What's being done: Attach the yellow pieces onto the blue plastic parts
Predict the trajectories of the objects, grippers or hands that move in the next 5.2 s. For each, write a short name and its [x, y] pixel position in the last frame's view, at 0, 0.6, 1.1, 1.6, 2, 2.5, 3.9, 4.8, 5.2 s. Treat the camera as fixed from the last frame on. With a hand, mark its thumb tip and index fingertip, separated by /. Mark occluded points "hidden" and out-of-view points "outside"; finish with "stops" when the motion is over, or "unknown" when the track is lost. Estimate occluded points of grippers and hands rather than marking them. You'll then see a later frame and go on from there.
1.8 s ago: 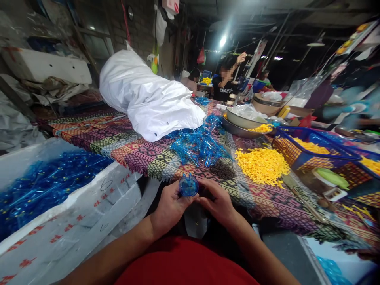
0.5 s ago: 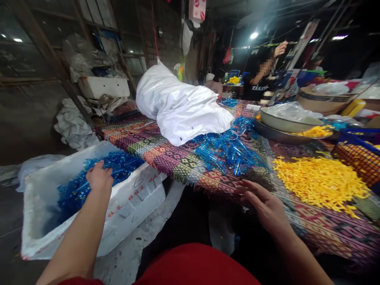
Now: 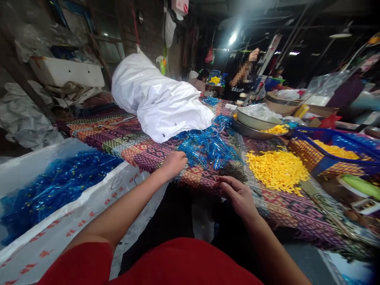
translucent blue plastic half-shell: hidden hidden [200, 169] [204, 160] [205, 177] [202, 196] [203, 197] [201, 194] [198, 190]
small yellow plastic piece: hidden hidden hidden hidden hidden hidden [209, 196] [202, 193] [199, 191]
left hand: [186, 158]/[186, 161] [191, 167]/[194, 169] [194, 169]/[199, 169] [203, 164]/[205, 160] [214, 181]/[212, 177] [207, 196]/[210, 185] [204, 210]/[206, 203] [205, 200]/[205, 205] [201, 195]/[202, 201]
right hand: [222, 184]/[218, 179] [262, 180]/[261, 181] [272, 187]/[269, 188] [264, 185]/[262, 186] [262, 183]/[261, 186] [258, 182]/[255, 182] [213, 194]/[209, 196] [208, 200]/[201, 197] [207, 197]/[198, 191]

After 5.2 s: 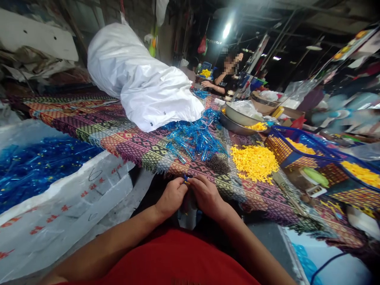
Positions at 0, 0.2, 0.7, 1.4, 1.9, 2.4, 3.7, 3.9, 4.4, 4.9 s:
translucent blue plastic half-shell: [186, 180] [184, 186] [184, 188] [184, 189] [184, 189] [183, 188] [194, 178] stops
small yellow plastic piece: [187, 182] [185, 181] [186, 182] [187, 182] [187, 183] [186, 181] [195, 181] stops
left hand: [189, 186]/[189, 191] [188, 183]/[188, 188] [189, 185]/[188, 190] [189, 185]/[188, 190] [189, 186]/[188, 191] [188, 184]/[187, 189] [196, 182]/[196, 189] stops
right hand: [194, 187]/[186, 182] [201, 178]/[196, 176] [208, 165]/[208, 166] [207, 165]/[206, 166] [206, 166]/[206, 168] [204, 165]/[206, 168] [203, 182]/[203, 184] stops

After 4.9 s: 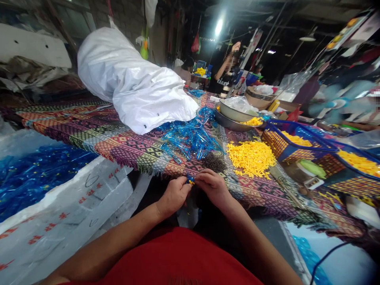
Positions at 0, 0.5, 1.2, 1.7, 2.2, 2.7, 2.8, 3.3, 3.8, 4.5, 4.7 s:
translucent blue plastic half-shell: [190, 180] [189, 184] [182, 194] [186, 192] [187, 188] [189, 181] [189, 180] [190, 180] [189, 181] [185, 199] [185, 200]
right hand: [197, 180]/[195, 182] [198, 182]/[192, 182] [192, 183]/[190, 184] [196, 185]/[191, 186] [200, 183]/[195, 181] [197, 186]/[192, 186] [197, 186]/[192, 187] [197, 187]/[194, 189] [197, 186]/[193, 188] [197, 185]/[192, 182] [197, 189]/[191, 186]

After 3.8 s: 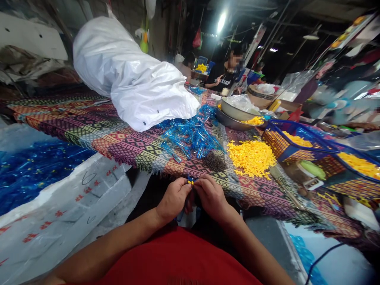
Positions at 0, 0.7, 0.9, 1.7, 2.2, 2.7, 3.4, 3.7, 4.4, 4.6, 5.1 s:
translucent blue plastic half-shell: [190, 180] [185, 200] [185, 200] [190, 184] [192, 182] [191, 183] [192, 183] [190, 180] [192, 179] [191, 180] [186, 193]

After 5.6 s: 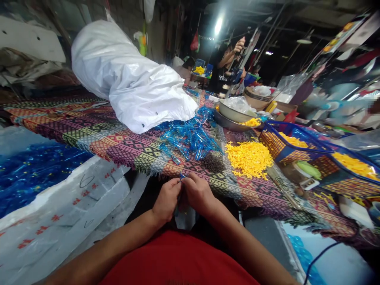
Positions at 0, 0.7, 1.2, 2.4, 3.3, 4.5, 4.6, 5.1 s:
translucent blue plastic half-shell: [181, 186] [177, 190] [157, 185] [170, 167] [169, 176] [172, 177] [173, 180] [161, 177]
small yellow plastic piece: hidden [182, 177] [161, 170] [174, 163] [171, 164] [174, 165] [174, 165] [160, 162]
translucent blue plastic half-shell: hidden hidden [167, 152] [182, 162] [221, 129] hidden hidden hidden
translucent blue plastic half-shell: hidden hidden hidden hidden hidden [184, 172] [190, 171] [168, 225]
left hand: [185, 182]/[188, 187] [182, 178]/[184, 183] [161, 170]/[165, 174] [175, 168]/[176, 161] [173, 167]/[171, 164] [177, 168]/[179, 165] [175, 168]/[178, 166] [161, 164]/[161, 166]
right hand: [184, 184]/[181, 185] [204, 147]/[201, 149] [171, 157]/[172, 156] [184, 165]/[183, 157] [218, 141]/[215, 138] [180, 167]/[180, 166] [182, 167]/[182, 166] [169, 222]/[169, 228]

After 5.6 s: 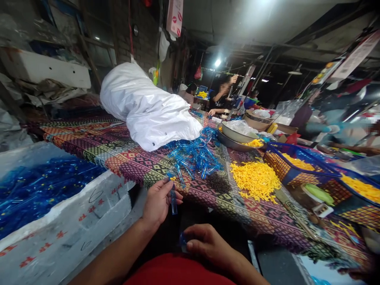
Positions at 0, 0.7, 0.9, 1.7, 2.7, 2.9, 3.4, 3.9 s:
translucent blue plastic half-shell: [173, 195] [190, 190] [191, 190] [169, 198] stops
small yellow plastic piece: [173, 179] [193, 191] [194, 191] [171, 185] stops
translucent blue plastic half-shell: [183, 241] [199, 191] [199, 192] [177, 165] hidden hidden hidden hidden
left hand: [175, 182]/[174, 182] [195, 197]/[197, 185] [196, 197]/[197, 185] [172, 188]/[171, 186] [173, 187]/[173, 186] [171, 186]/[171, 185] [174, 187]/[175, 187] [173, 186]/[173, 187]
right hand: [188, 242]/[182, 234] [201, 191]/[198, 187] [202, 192]/[198, 188] [177, 171]/[180, 162] [187, 159]/[183, 157] [188, 156]/[185, 152] [198, 152]/[198, 146] [194, 158]/[196, 152]

